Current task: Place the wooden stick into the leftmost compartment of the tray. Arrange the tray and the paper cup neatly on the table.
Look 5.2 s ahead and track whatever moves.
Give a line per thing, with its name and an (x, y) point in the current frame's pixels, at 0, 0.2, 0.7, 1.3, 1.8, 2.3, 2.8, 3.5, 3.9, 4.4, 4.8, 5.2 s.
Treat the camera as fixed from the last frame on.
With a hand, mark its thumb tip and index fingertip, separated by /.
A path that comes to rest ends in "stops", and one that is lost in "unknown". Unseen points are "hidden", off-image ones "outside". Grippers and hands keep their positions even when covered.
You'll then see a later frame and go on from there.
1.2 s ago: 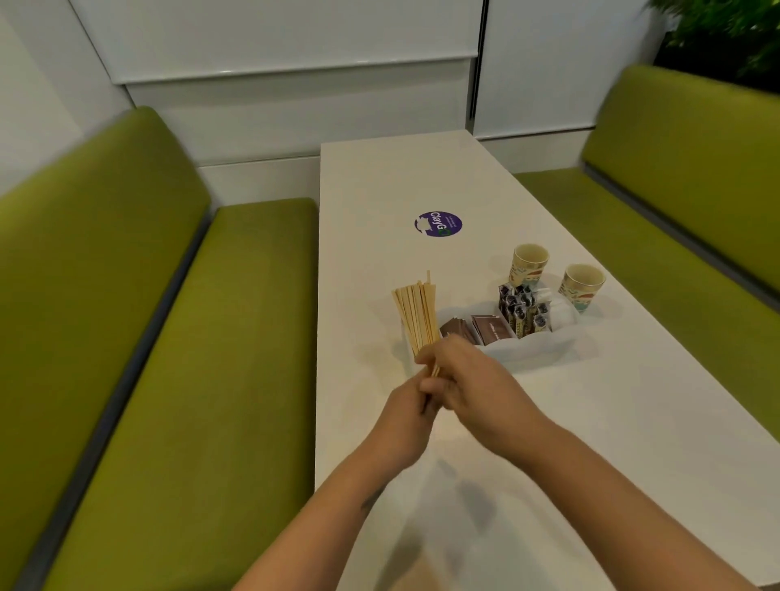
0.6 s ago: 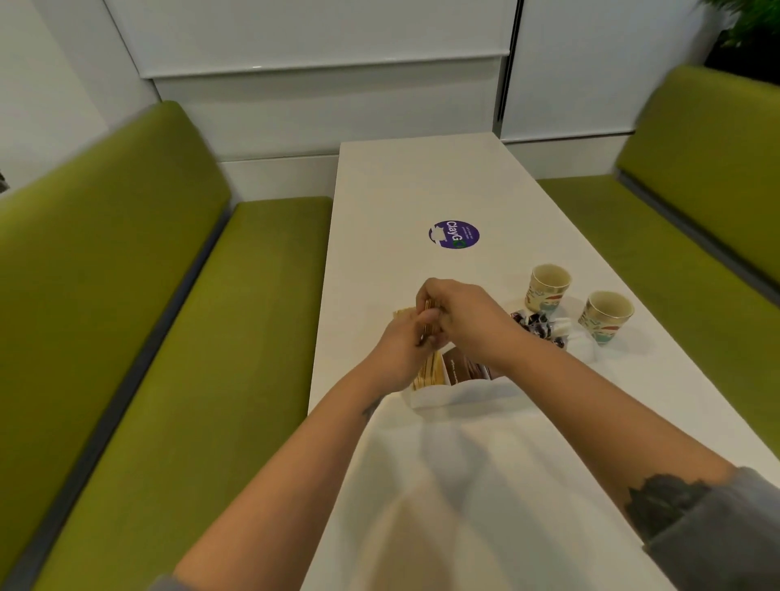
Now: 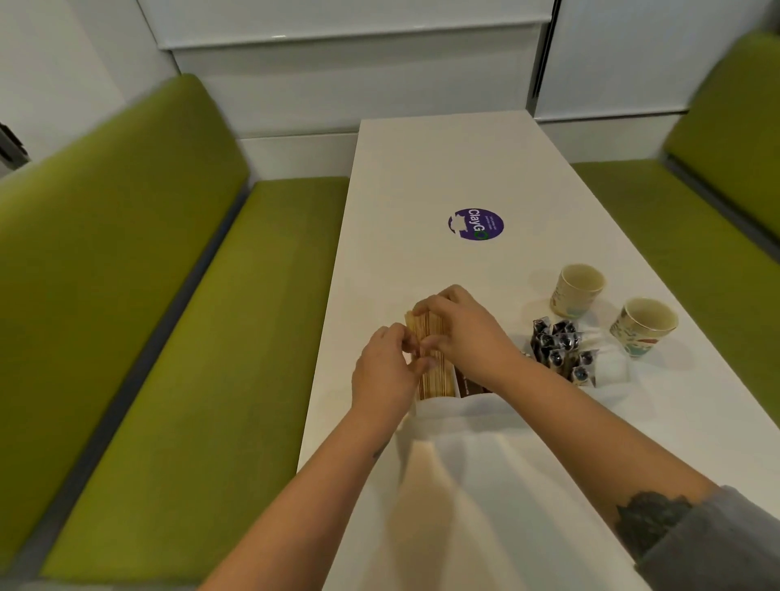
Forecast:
bundle of wooden stir sticks: (433, 357) (431, 351) (437, 354) (435, 355) (434, 355) (431, 353) (375, 314) stops
white plastic condiment tray: (522, 390) (522, 390) (522, 390) (522, 390) (522, 390) (522, 390) (522, 390) (522, 390) (530, 388) (509, 376) (457, 354) (454, 350)
left hand: (432, 352)/(414, 345) (432, 348)/(397, 331) (428, 329)/(418, 295) (426, 327)/(423, 292) (420, 328)/(403, 283) (417, 330)/(397, 286) (423, 381)/(400, 337) (437, 373)/(397, 349) (432, 376)/(413, 360) (416, 366)/(402, 348) (370, 343)/(372, 326) (372, 340)/(367, 325)
right hand: (424, 338)/(411, 309) (444, 308)/(438, 280) (454, 316)/(442, 276) (446, 322)/(433, 288) (446, 328)/(449, 280) (448, 338)/(448, 287) (499, 408)/(514, 356) (626, 399)/(645, 361) (621, 409)/(612, 351) (586, 408)/(598, 346) (528, 372)/(543, 323) (520, 367)/(538, 323)

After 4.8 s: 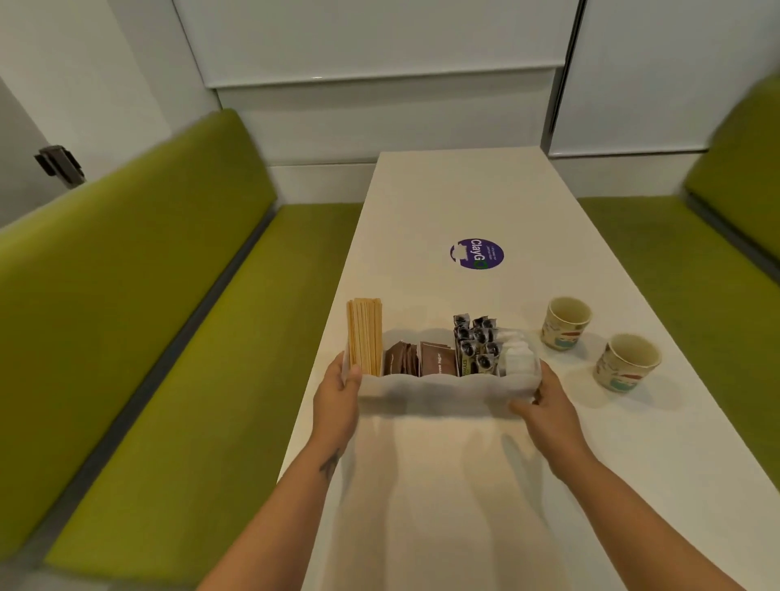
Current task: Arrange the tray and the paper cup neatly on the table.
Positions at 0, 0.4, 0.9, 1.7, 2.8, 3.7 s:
printed paper cup: (565, 323) (565, 323) (565, 323) (565, 323) (570, 344) (564, 352)
left hand: (356, 360)/(360, 345) (359, 358)/(357, 344) (409, 370)/(402, 357) (596, 386)/(558, 347) (590, 364)/(555, 332) (583, 373)/(550, 340)
right hand: (507, 399)/(525, 352) (500, 394)/(522, 351) (524, 412)/(554, 377) (612, 402)/(663, 370) (606, 382)/(633, 349) (602, 379)/(624, 348)

